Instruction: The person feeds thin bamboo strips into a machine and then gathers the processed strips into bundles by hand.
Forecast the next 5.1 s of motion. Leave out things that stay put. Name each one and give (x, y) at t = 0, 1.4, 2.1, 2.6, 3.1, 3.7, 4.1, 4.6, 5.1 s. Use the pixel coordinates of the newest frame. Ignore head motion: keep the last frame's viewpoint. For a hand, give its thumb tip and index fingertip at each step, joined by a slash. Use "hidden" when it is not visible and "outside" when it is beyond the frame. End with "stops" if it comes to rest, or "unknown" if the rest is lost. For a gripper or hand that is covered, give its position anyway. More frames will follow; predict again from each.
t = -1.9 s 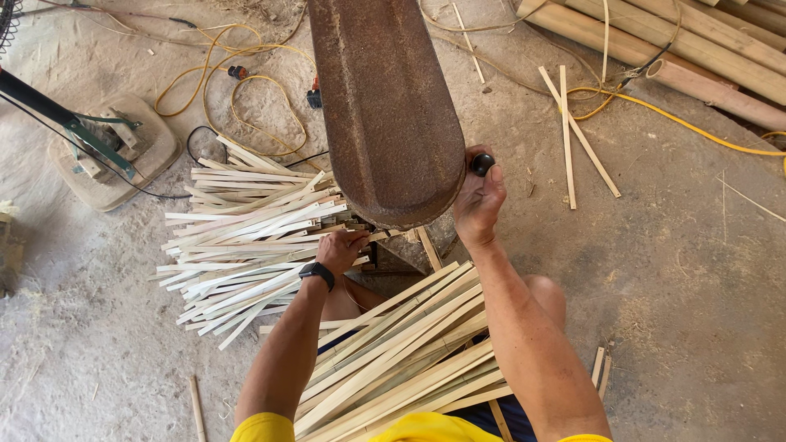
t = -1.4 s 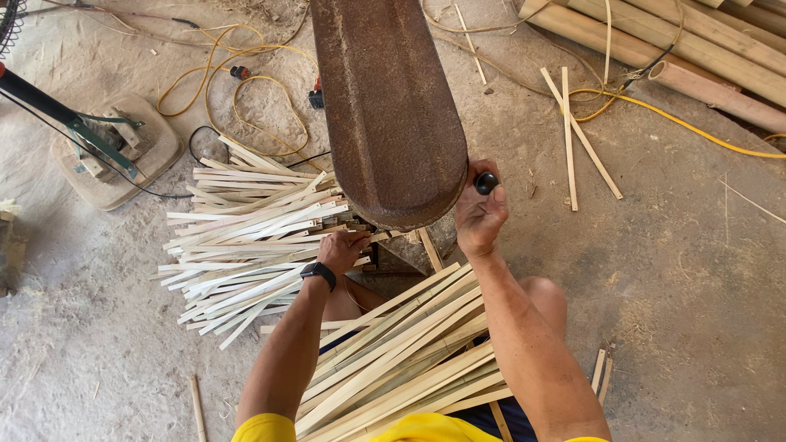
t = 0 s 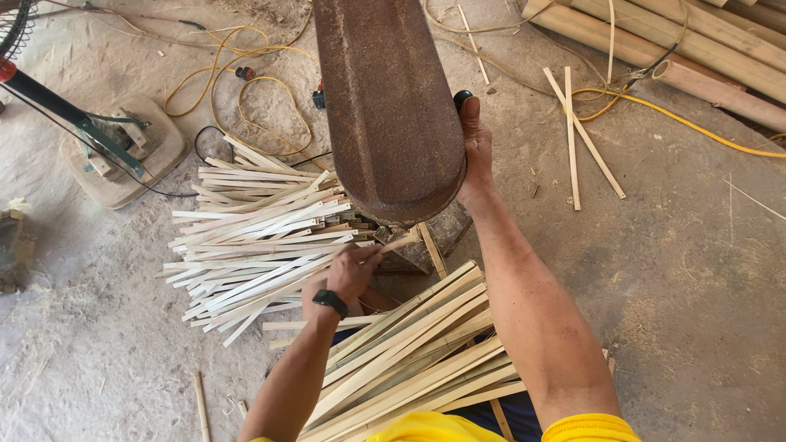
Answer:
drill press lever with black knob: (463, 101) (481, 151) (484, 174) (484, 177) (454, 103) stops
thin bamboo strip: (329, 271) (324, 255) (323, 255) (323, 257) (300, 258) hidden hidden hidden hidden
thin bamboo strip: hidden hidden hidden hidden hidden (370, 323) (359, 326) (321, 262) (318, 256)
left hand: (378, 256)/(377, 246) (378, 241)/(373, 235) (377, 240)/(374, 234) (377, 242)/(374, 236) (350, 244)/(345, 238) (422, 302)/(416, 295) (411, 293)/(411, 293) (364, 247)/(363, 243) (364, 242)/(363, 238)
right hand: (471, 108)/(431, 122) (493, 158)/(462, 150) (495, 182)/(466, 161) (490, 183)/(459, 168) (463, 109)/(425, 128) stops

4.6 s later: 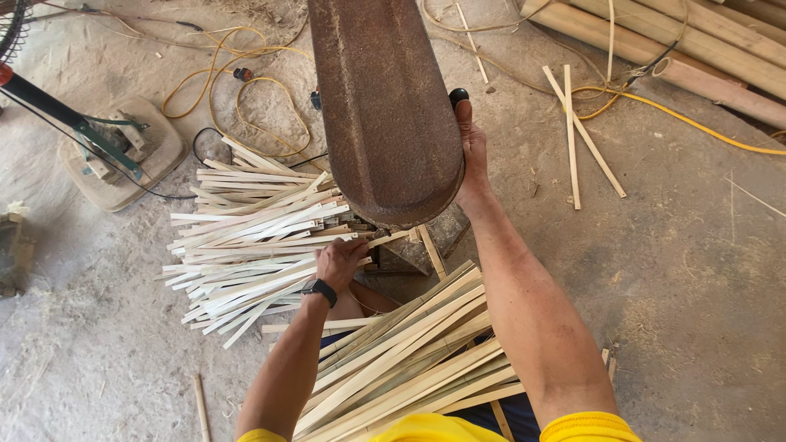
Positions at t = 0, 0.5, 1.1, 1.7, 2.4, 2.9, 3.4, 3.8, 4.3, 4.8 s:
drill press lever with black knob: (458, 97) (459, 98) (484, 146) (486, 158) (487, 187) (459, 105) (459, 100) stops
thin bamboo strip: hidden hidden hidden hidden hidden hidden hidden (355, 355) (360, 307) (328, 260)
left hand: (366, 246)/(364, 242) (365, 242)/(364, 238) (367, 240)/(365, 236) (378, 235)/(371, 236) (378, 236)/(371, 238) (378, 236)/(369, 239) (387, 286)/(379, 276) (426, 355)/(425, 312) (396, 281)/(400, 277) (374, 246)/(371, 238)
right hand: (464, 110)/(427, 126) (465, 110)/(429, 123) (494, 155)/(462, 147) (498, 167)/(466, 156) (500, 190)/(467, 185) (470, 92)/(440, 116) (469, 92)/(442, 113) (468, 95)/(440, 114) (468, 93)/(437, 107) (468, 93)/(438, 108)

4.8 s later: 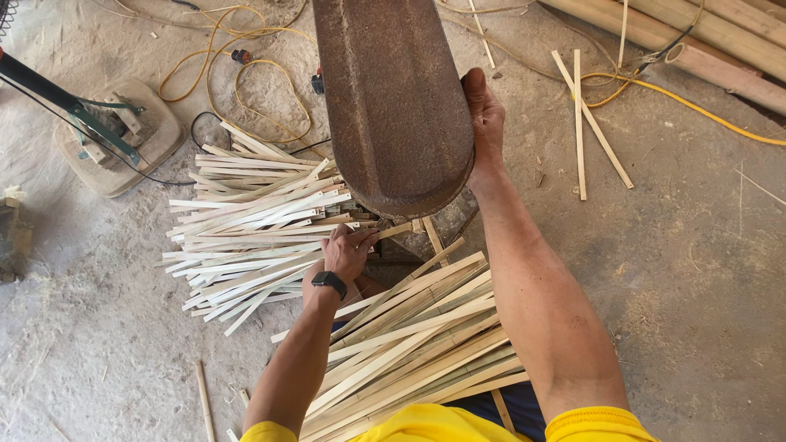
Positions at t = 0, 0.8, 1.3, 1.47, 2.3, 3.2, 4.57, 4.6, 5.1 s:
drill press lever with black knob: (465, 82) (481, 113) (493, 153) (496, 166) (459, 89) (466, 89) (466, 142) (464, 141) (466, 154)
thin bamboo strip: hidden hidden hidden hidden hidden (321, 245) (332, 239) (332, 239) (338, 237)
left hand: (376, 237)/(373, 228) (377, 226)/(370, 224) (378, 227)/(370, 225) (379, 226)/(370, 224) (387, 252)/(380, 242) (370, 233)/(366, 231) (370, 226)/(360, 230) stops
right hand: (476, 79)/(444, 94) (466, 114)/(459, 121) (505, 153)/(479, 143) (505, 165)/(480, 161) (469, 82)/(440, 117) (477, 85)/(444, 109) (488, 136)/(446, 150) (486, 136)/(445, 151) (481, 148)/(444, 157)

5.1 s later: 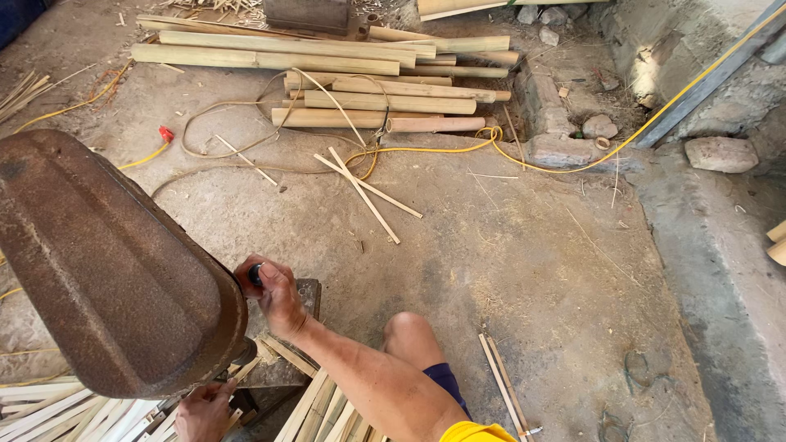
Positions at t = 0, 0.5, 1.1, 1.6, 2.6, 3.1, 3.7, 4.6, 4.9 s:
drill press lever with black knob: (257, 275) (277, 272) (250, 227) (221, 216) (226, 217) (241, 229) (280, 253) (288, 267) (294, 274)
thin bamboo strip: (201, 409) (181, 418) (182, 420) hidden hidden hidden hidden hidden hidden
left hand: (234, 380)/(225, 392) (236, 374)/(229, 386) (245, 369)/(238, 374) (297, 391)/(287, 384) (230, 378)/(227, 376) stops
right hand: (265, 265)/(241, 286) (289, 265)/(265, 272) (257, 218)/(255, 244) (223, 211)/(218, 244) (230, 213)/(222, 242) (249, 225)/(237, 253) (291, 249)/(265, 262) (298, 264)/(269, 268) (306, 272)/(278, 269)

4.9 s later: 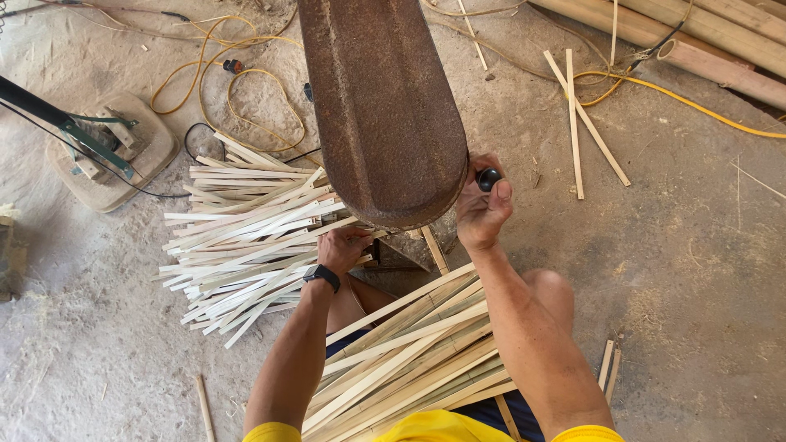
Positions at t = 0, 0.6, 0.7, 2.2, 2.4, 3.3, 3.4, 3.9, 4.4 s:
drill press lever with black knob: (488, 179) (452, 86) (451, 87) (455, 88) (467, 100) (487, 164) (486, 171) (477, 146) (460, 92)
thin bamboo strip: (314, 249) (304, 248) (294, 249) hidden hidden hidden hidden hidden hidden
thin bamboo strip: (381, 312) (381, 312) (381, 312) (318, 250) (318, 250) (318, 248) (318, 249) (318, 252) hidden
left hand: (370, 238)/(366, 232) (360, 239)/(356, 231) (353, 238)/(347, 228) (371, 235)/(371, 228) (371, 235)/(371, 229) (371, 235)/(371, 229) (371, 235)/(370, 229) (371, 236)/(370, 230) (347, 248)/(340, 235)
right hand: (503, 183)/(472, 166) (463, 80)/(433, 119) (462, 81)/(430, 118) (464, 87)/(432, 110) (474, 108)/(438, 129) (497, 170)/(469, 153) (499, 176)/(467, 158) (477, 143)/(459, 148) (470, 85)/(439, 92)

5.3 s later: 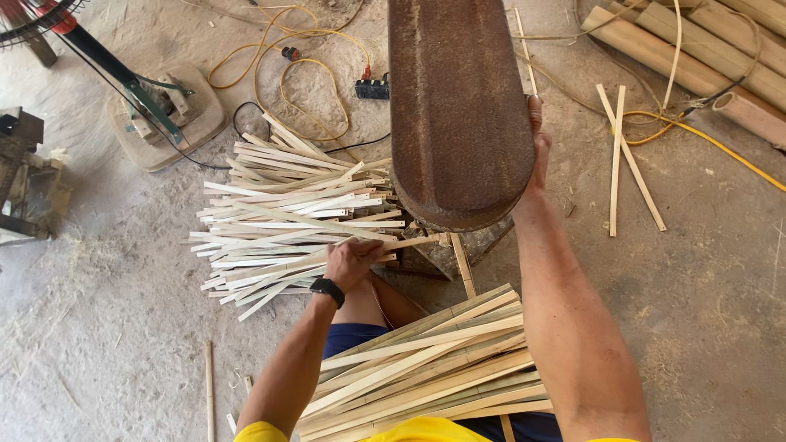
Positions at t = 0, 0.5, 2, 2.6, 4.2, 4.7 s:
drill press lever with black knob: (529, 106) (530, 105) (513, 174) (510, 196) (503, 115) (543, 114)
thin bamboo strip: (346, 253) (339, 249) (366, 238) (391, 248) (334, 243) (316, 238)
left hand: (383, 248)/(382, 242) (383, 242)/(382, 236) (392, 240)/(388, 233) (394, 240)/(392, 237) (381, 244)/(382, 237) (324, 280)/(315, 233)
right hand: (540, 102)/(497, 119) (539, 103)/(497, 114) (537, 188)/(485, 184) (536, 211)/(481, 205) (520, 101)/(492, 109) (550, 110)/(522, 118)

